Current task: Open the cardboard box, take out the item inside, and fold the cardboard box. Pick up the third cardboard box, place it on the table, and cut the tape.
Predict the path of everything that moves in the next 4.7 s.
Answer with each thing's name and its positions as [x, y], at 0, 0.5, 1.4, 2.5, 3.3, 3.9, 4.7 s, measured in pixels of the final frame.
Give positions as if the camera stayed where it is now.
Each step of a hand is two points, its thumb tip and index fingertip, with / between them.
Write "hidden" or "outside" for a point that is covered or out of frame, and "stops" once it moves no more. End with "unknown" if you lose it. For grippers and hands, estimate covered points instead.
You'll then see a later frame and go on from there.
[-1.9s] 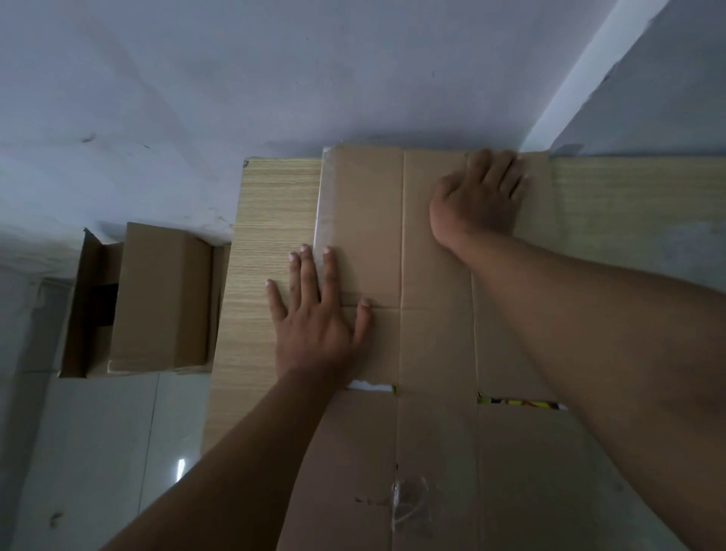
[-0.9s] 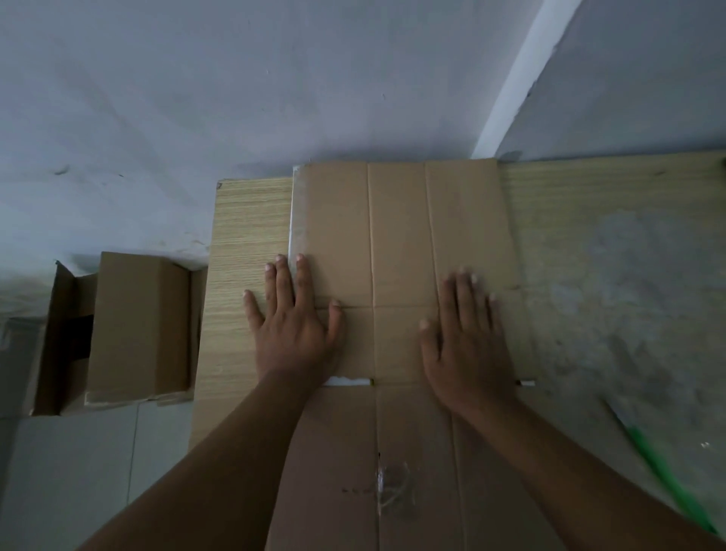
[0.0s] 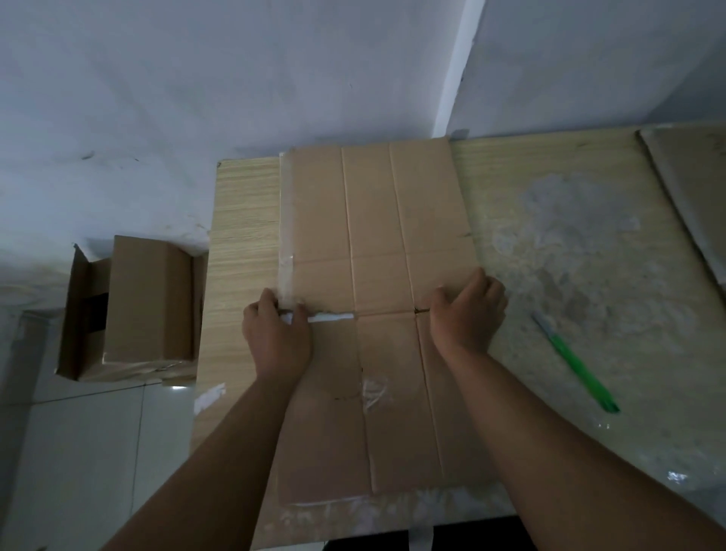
flattened cardboard box: [383, 316] [396, 323] outside outside outside stops
left hand: [299, 305]/[278, 295] [293, 291]/[284, 274] outside [714, 280]/[689, 255] [710, 292]/[687, 281] [461, 309]/[464, 315] [94, 375]/[102, 379]
right hand: [444, 293]/[478, 280] [493, 276]/[505, 251] outside outside outside [522, 290]/[526, 301] [154, 338]/[151, 344]

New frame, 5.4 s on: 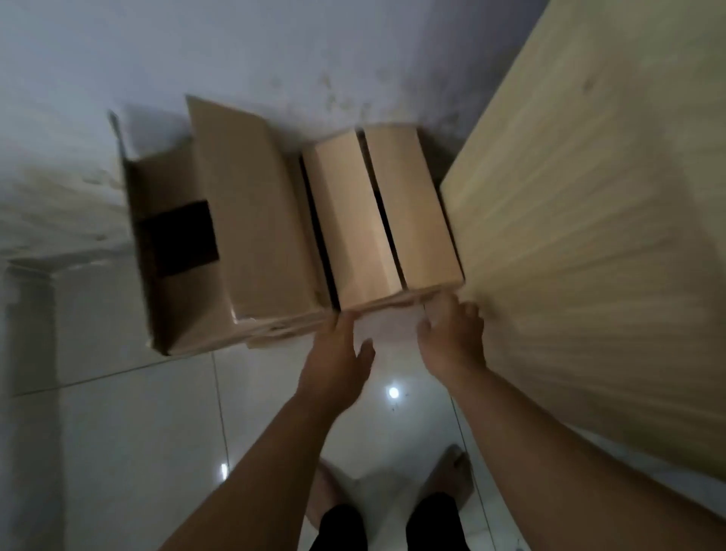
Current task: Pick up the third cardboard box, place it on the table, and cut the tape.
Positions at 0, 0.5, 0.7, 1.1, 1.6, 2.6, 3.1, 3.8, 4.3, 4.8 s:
taped brown cardboard box: [381, 216] [381, 217] [383, 220] [400, 274] [403, 282] [495, 428] hidden hidden outside outside
left hand: [370, 340]/[361, 315] [392, 295]/[372, 252] [390, 294]/[372, 252] [403, 366]/[369, 315] [374, 340]/[365, 334] [334, 441]/[359, 493] unknown
right hand: [426, 318]/[440, 296] [418, 284]/[427, 245] [428, 282]/[430, 242] [449, 354]/[458, 313] [438, 382]/[441, 322] outside/[485, 490] unknown

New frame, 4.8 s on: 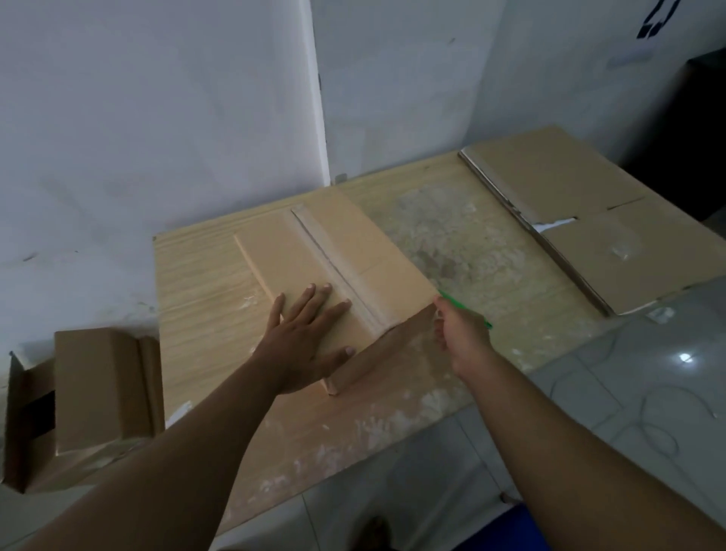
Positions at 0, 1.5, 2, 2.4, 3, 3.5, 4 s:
green utility knife: [463, 309] [358, 248] [331, 217] [303, 217] [299, 216] [319, 248] [341, 271]
left hand: [354, 349]/[345, 297] [322, 268]/[298, 239] [291, 225]/[275, 209] [279, 222]/[276, 213] [279, 222]/[276, 214] [280, 222]/[277, 215] [295, 243]/[283, 219]
right hand: [431, 295]/[430, 315] [361, 252]/[367, 257] [337, 219]/[340, 228] [307, 215]/[314, 222] [302, 216]/[311, 229] [329, 255]/[332, 264] [347, 277]/[352, 290]

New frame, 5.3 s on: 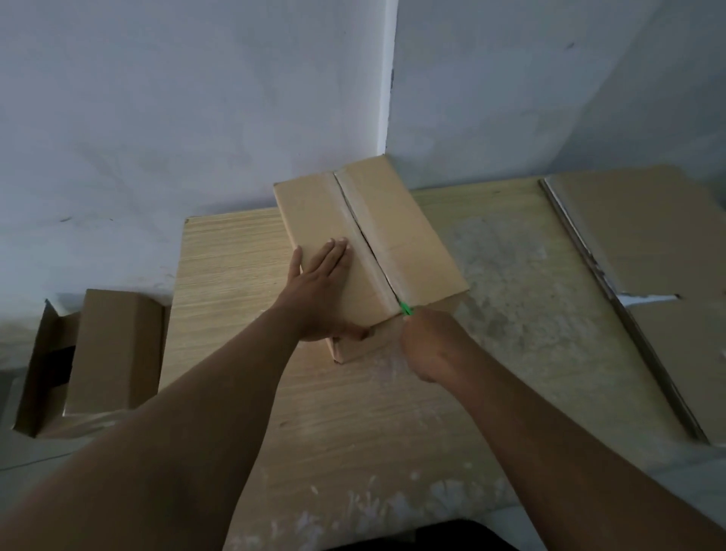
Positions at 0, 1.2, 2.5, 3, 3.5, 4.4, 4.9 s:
taped brown cardboard box: [369, 252] [375, 253] [360, 260] [361, 259] [361, 256] [361, 254] [346, 262]
green utility knife: [406, 309] [436, 315] [431, 317] [422, 321] [418, 317] [445, 308] [435, 319]
left hand: [371, 335]/[346, 244] [355, 325]/[383, 253] [366, 348]/[384, 265] [365, 333]/[376, 264] [369, 325]/[375, 270] [375, 321]/[382, 274] [377, 304]/[348, 255]
right hand: [413, 329]/[413, 330] [446, 326]/[438, 345] [436, 325]/[439, 339] [440, 324]/[443, 344] [425, 314]/[446, 334] [450, 317]/[448, 346] [437, 326]/[439, 355]

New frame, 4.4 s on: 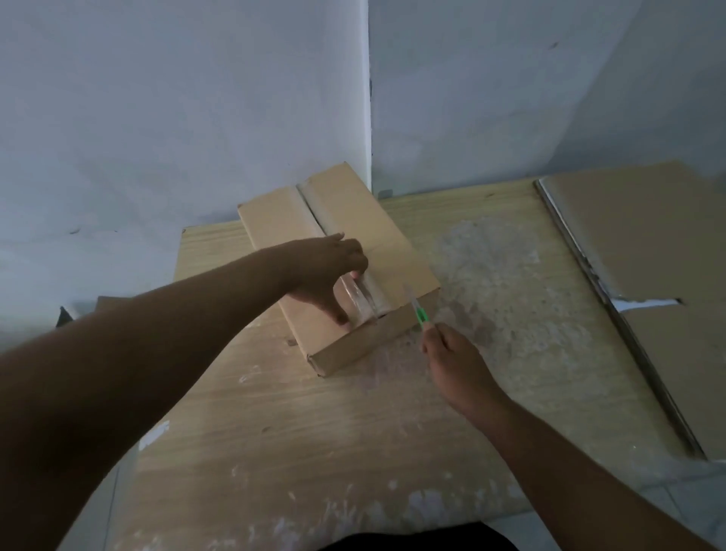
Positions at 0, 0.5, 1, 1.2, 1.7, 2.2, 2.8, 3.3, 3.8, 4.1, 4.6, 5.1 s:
taped brown cardboard box: [338, 261] [326, 269] [324, 268] [322, 268] [323, 268] [324, 270] [326, 267] [323, 268] [323, 268] [343, 277] [409, 325] [364, 338]
green utility knife: [421, 315] [412, 326] [405, 364] [404, 363] [427, 343] [404, 357] [397, 340] [395, 335] [457, 347] [489, 300] [438, 246] [453, 267]
left hand: [351, 328]/[361, 281] [356, 310]/[329, 262] [365, 305]/[312, 252] [368, 305]/[318, 252] [363, 302]/[317, 250] [363, 301]/[319, 249] [365, 297]/[314, 249] [349, 282]/[321, 249] [351, 274]/[322, 254] [380, 286]/[341, 276] [395, 365]/[382, 320] [465, 351]/[413, 309]
right hand: [425, 324]/[425, 353] [413, 333]/[415, 362] [405, 367]/[410, 378] [406, 364]/[413, 380] [432, 347]/[437, 371] [414, 361]/[407, 375] [399, 351]/[391, 367] [407, 342]/[394, 357] [459, 358]/[441, 361] [480, 307]/[477, 320] [436, 258]/[434, 250] [450, 282]/[448, 298]

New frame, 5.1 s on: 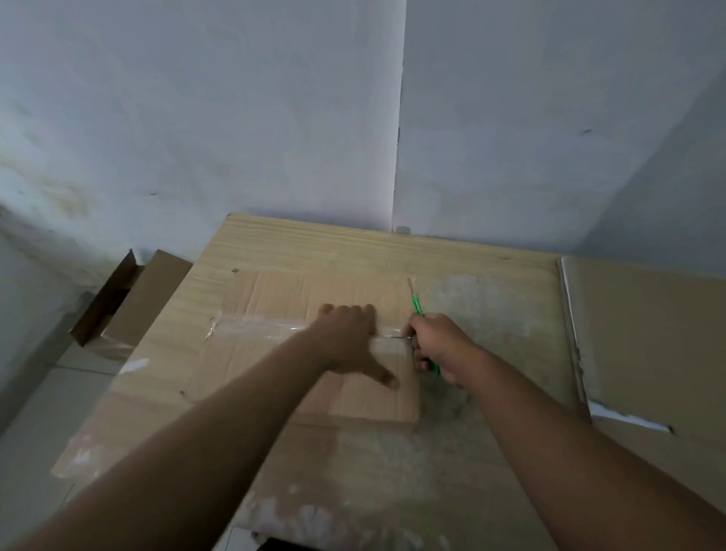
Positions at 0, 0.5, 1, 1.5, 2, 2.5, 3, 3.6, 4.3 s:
taped brown cardboard box: [312, 344] [314, 320] [321, 315] [326, 313] [320, 332] [315, 330] [347, 319] [348, 310] [344, 309]
green utility knife: [419, 309] [432, 332] [419, 328] [434, 336] [420, 297] [410, 347] [417, 373] [407, 407] [484, 407]
left hand: [394, 388]/[369, 335] [393, 380]/[385, 320] [392, 375]/[389, 314] [392, 376]/[390, 322] [366, 446]/[373, 417] [396, 401]/[356, 335] [337, 412]/[359, 355] [410, 329]/[384, 343] [408, 326]/[376, 348]
right hand: [412, 322]/[404, 336] [440, 335]/[440, 348] [427, 330]/[428, 342] [441, 339]/[442, 352] [409, 310]/[415, 289] [395, 334]/[398, 340] [410, 379]/[409, 389] [417, 431]/[398, 439] [492, 424]/[477, 435]

